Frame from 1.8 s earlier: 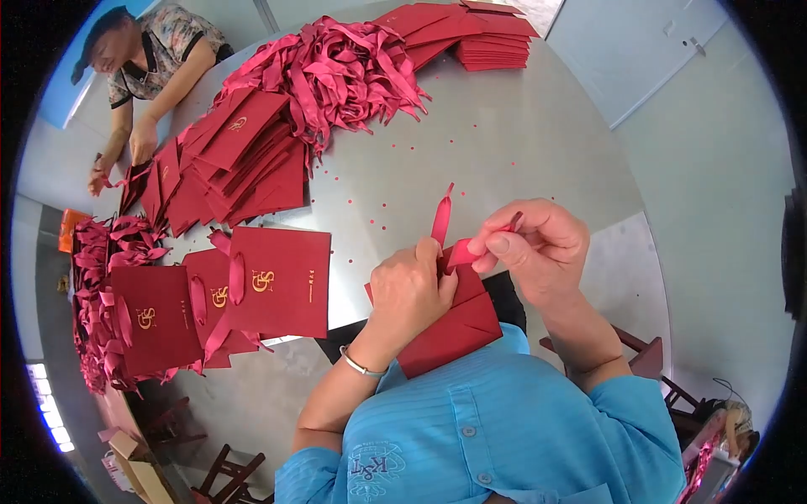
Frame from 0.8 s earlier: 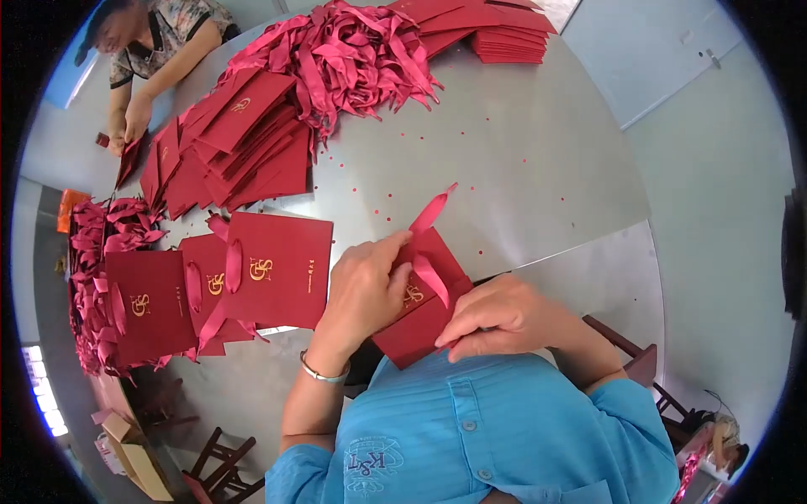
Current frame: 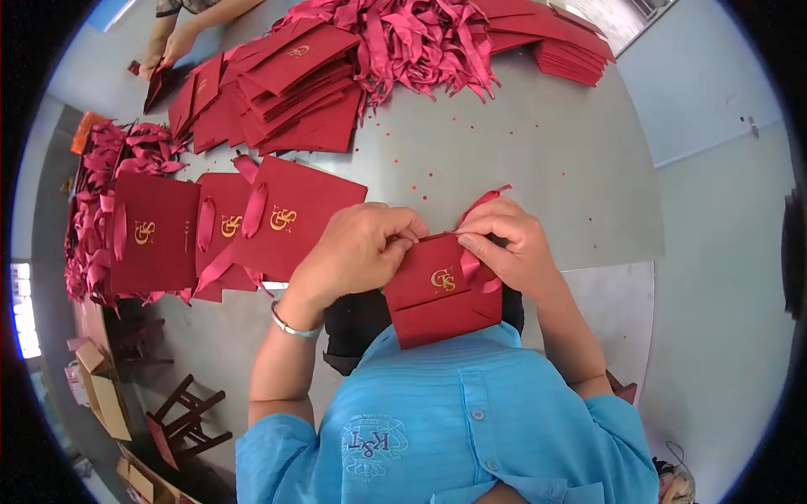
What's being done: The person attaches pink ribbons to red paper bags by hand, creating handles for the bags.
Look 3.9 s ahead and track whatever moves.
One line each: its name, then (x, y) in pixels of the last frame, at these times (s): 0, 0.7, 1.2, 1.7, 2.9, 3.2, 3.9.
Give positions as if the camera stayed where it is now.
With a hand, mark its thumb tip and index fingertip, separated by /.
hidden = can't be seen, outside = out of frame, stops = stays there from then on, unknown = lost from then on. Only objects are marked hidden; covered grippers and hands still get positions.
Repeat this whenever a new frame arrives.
pink satin ribbon: (472, 262) (481, 270) (479, 275) stops
left hand: (397, 240)/(417, 233) (405, 266)/(423, 249) (405, 267)/(414, 250) (406, 277)/(417, 258) (413, 287)/(426, 254) (413, 287)/(422, 255) (417, 279)/(416, 253)
right hand: (465, 240)/(466, 234) (477, 244)/(478, 242) (473, 249)/(473, 245) (463, 252)/(465, 249) (466, 254)/(468, 252) (466, 253)/(469, 251) (468, 249)/(470, 245)

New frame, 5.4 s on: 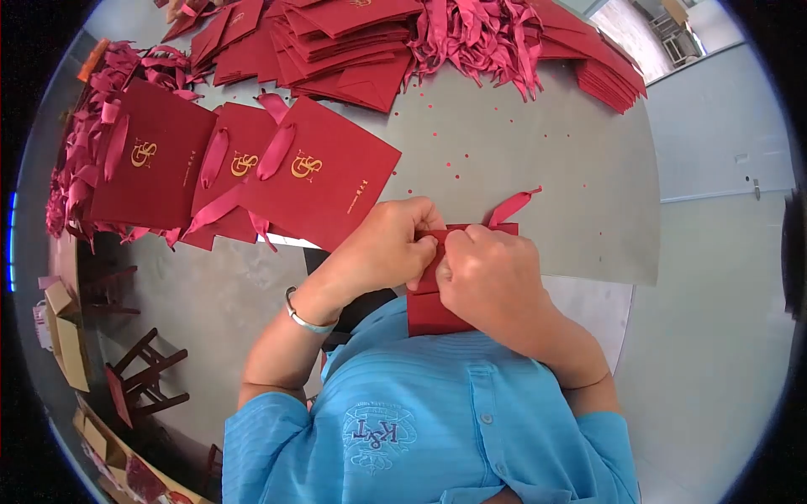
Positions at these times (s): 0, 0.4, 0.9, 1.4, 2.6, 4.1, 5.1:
red paper gift bag with gold logo: (451, 285) (455, 287) (458, 294) (483, 289) (485, 286) stops
pink satin ribbon: (501, 217) (507, 214) (512, 208) (490, 306) (485, 250) (487, 241) (493, 243)
left hand: (436, 243)/(438, 242) (442, 254)/(438, 242) (434, 243)/(439, 243) (449, 249)/(455, 243) (448, 252)/(454, 239) (455, 248)/(468, 228) (438, 216)/(446, 194)
right hand: (454, 259)/(463, 266) (431, 264)/(445, 261) (447, 258)/(459, 251) (471, 245)/(441, 223) (514, 164)/(517, 152) (507, 210)/(511, 190) (519, 237)/(524, 231)

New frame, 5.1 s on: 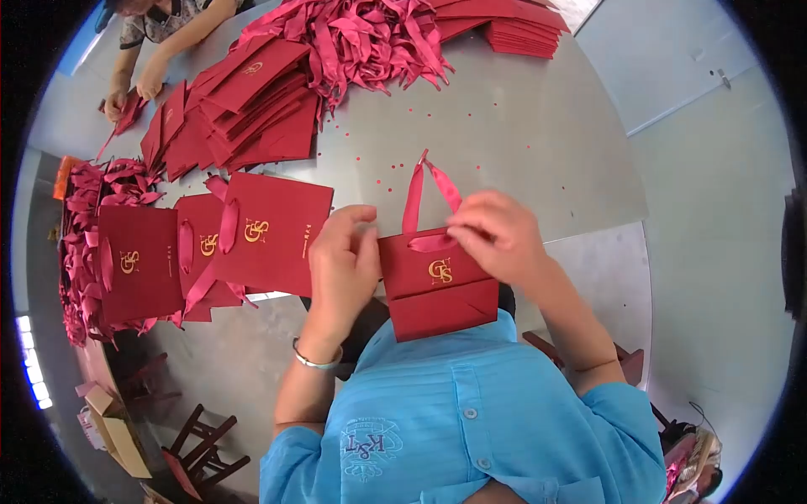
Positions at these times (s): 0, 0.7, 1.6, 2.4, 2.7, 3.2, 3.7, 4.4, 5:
pink satin ribbon: (431, 242) (425, 230) (430, 228) (451, 231) (454, 235) (446, 238) stops
left hand: (372, 235)/(372, 213) (399, 244)/(396, 234) (398, 242)/(395, 236) (450, 238)/(446, 227) (448, 236)/(443, 229) (420, 240)/(423, 226) (416, 257)/(417, 233) stops
right hand: (456, 227)/(457, 220) (423, 248)/(426, 239) (428, 247)/(434, 239) (462, 217)/(479, 223) (465, 207)/(475, 218) (465, 196)/(472, 200) (429, 159)/(427, 142) (451, 148)/(452, 139) (435, 157)/(429, 144)

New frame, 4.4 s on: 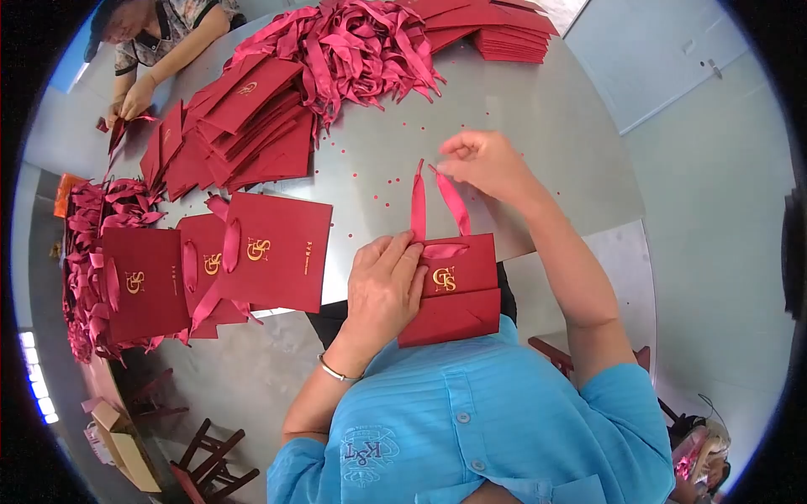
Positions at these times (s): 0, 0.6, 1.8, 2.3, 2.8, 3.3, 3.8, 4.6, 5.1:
red paper gift bag with gold logo: (446, 290) (449, 289) (451, 289) (452, 288) (450, 293) (451, 290) (455, 282) (433, 197) (429, 199)
pink satin ribbon: (441, 251) (442, 249) (445, 250) (444, 249) (437, 249) (443, 249) (448, 240) (349, 178) (349, 176)
right hand: (444, 161)/(446, 152) (430, 171)/(423, 158) (446, 158)/(444, 158) (498, 279)/(513, 277) (442, 271)/(425, 190) (484, 262)/(491, 221) (494, 285)/(486, 260) (447, 226)/(459, 180) (449, 199)/(468, 155)

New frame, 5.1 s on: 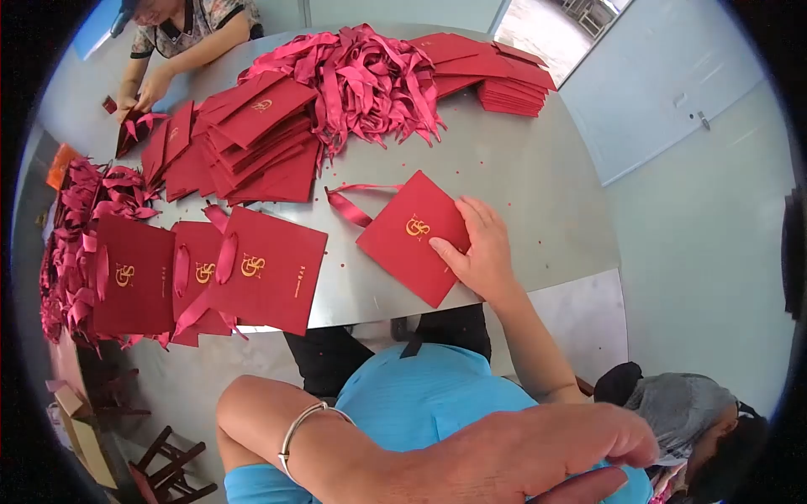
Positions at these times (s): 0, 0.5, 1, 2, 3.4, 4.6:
red paper gift bag with gold logo: (421, 238) (420, 239) (424, 238) (430, 234) (432, 217) (429, 229)
pink satin ribbon: (349, 208) (348, 210) (351, 199) (364, 177) (356, 171) (353, 197)
left hand: (634, 465)/(643, 444) (538, 349)/(537, 333) (421, 222)/(412, 207) (428, 187)/(418, 186) (424, 193)/(423, 186) (427, 184)/(415, 187)
right hand: (439, 241)/(461, 201) (442, 241)/(464, 203) (443, 240)/(466, 202) (447, 235)/(462, 198) (460, 180)/(467, 173) (312, 58)/(309, 50)

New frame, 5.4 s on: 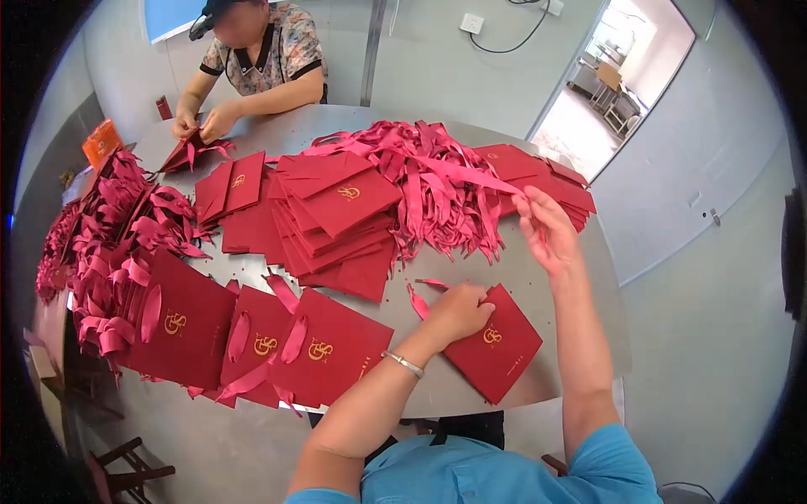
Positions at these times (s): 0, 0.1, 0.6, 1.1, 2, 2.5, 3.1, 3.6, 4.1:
red paper gift bag with gold logo: (492, 344) (491, 343) (492, 343) (495, 342) (489, 381) (493, 391) (507, 400) stops
pink satin ribbon: (420, 302) (419, 302) (419, 303) (421, 300) (451, 298) (460, 304) (472, 317) stops
pink satin ribbon: (464, 174) (480, 182) (542, 265) (621, 312) (544, 325) (546, 341) (565, 337) stops
left hand: (491, 305)/(478, 306) (492, 305)/(480, 306) (487, 304)/(480, 307) (491, 309)/(497, 309) (492, 343)/(503, 342) (503, 355)/(516, 350) (512, 371)/(520, 361) stops
right hand: (531, 201)/(524, 189) (557, 218)/(551, 201) (594, 266)/(595, 243) (658, 266)/(657, 256) (520, 336)/(516, 332) (527, 358)/(525, 347) (538, 355)/(532, 359) stops

